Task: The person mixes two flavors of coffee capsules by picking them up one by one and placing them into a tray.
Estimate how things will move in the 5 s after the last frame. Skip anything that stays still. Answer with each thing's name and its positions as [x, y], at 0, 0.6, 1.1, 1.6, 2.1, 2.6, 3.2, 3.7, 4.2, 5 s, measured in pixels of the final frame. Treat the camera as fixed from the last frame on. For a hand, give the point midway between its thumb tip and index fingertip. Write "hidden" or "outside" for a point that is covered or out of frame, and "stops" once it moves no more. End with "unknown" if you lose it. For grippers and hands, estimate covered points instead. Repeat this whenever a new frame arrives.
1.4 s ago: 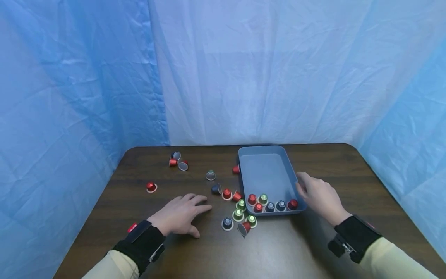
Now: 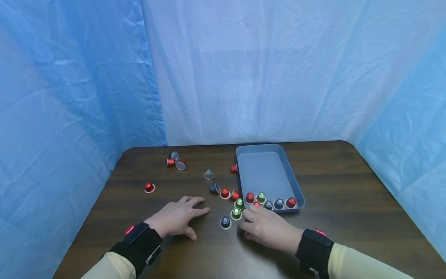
red coffee capsule: hidden hidden hidden hidden hidden [251, 241] [253, 238] [262, 215] [274, 193] [272, 196]
right hand: [240, 233] [240, 237] [241, 242] [242, 244] [241, 242] [244, 241] [247, 239] [257, 220] [269, 197] [268, 198]

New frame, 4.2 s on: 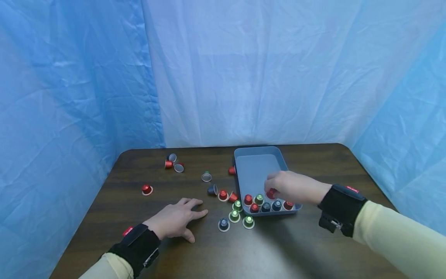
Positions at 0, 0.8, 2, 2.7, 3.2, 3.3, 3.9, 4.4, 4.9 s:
green coffee capsule: [249, 222] [249, 222] [249, 222] [249, 222] [247, 224] [247, 224] [251, 230] [254, 234] [266, 221]
right hand: [268, 198] [266, 199] [250, 209] [248, 226] [253, 229] [253, 230] [254, 235] [253, 238] [263, 223]

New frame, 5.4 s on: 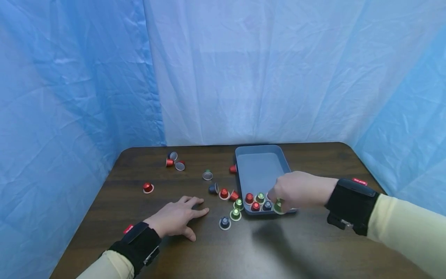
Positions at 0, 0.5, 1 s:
green coffee capsule: [279, 206] [290, 184] hidden
right hand: [275, 207] [286, 190] unknown

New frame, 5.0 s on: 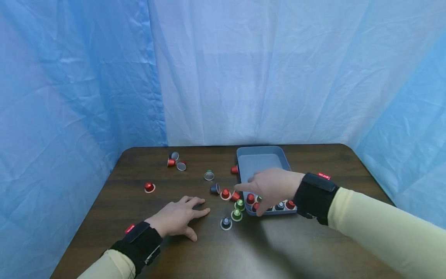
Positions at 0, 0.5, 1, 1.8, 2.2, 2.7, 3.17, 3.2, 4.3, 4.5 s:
dark blue coffee capsule: [226, 223] [226, 223] [226, 223] [225, 227] [227, 228] [229, 229] [243, 213] [244, 212] [278, 172] [282, 172]
right hand: [244, 201] [228, 215] [225, 224] [223, 228] [224, 232] [227, 230] [240, 215] [241, 214] [276, 178] [279, 177]

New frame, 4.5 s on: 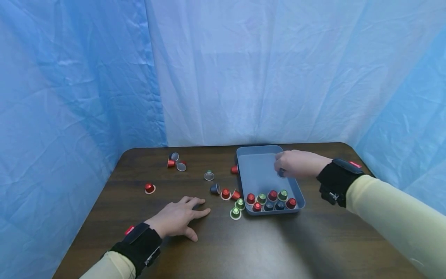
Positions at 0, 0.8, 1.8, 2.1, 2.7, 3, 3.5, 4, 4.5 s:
dark blue coffee capsule: [282, 172] [287, 181] [285, 187] stops
right hand: [279, 177] [283, 185] [281, 188] [280, 184] [264, 189] [246, 203] [234, 223] [237, 227] [237, 225]

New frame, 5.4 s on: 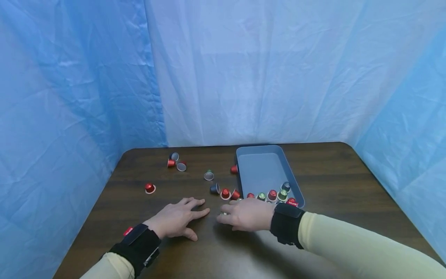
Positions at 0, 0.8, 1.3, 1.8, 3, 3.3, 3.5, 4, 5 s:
right hand: [223, 225] [231, 226] [246, 203] [266, 187] [269, 187] [269, 190] [264, 186] [236, 207] [236, 219]

